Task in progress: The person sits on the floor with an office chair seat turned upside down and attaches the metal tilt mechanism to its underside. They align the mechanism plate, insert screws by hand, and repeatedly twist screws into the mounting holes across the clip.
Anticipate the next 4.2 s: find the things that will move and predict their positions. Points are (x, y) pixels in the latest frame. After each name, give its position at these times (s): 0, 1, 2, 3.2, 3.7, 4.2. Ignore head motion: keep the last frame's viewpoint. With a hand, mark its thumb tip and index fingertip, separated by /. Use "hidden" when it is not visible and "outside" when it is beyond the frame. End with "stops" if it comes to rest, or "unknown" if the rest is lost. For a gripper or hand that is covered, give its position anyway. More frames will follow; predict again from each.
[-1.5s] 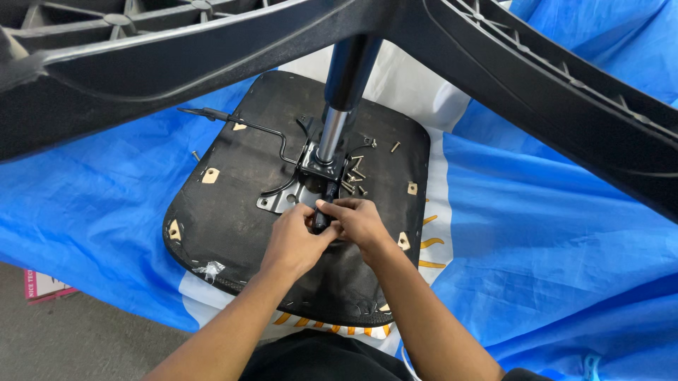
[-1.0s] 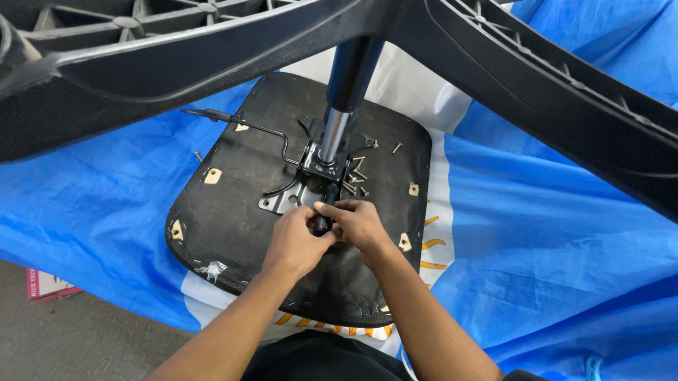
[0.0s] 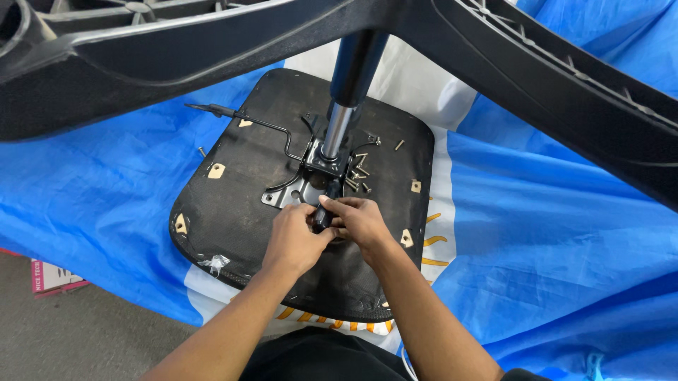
left hand: (331, 231)/(315, 216) (331, 228)/(312, 217) (324, 225)/(308, 229) (333, 225)/(314, 213) stops

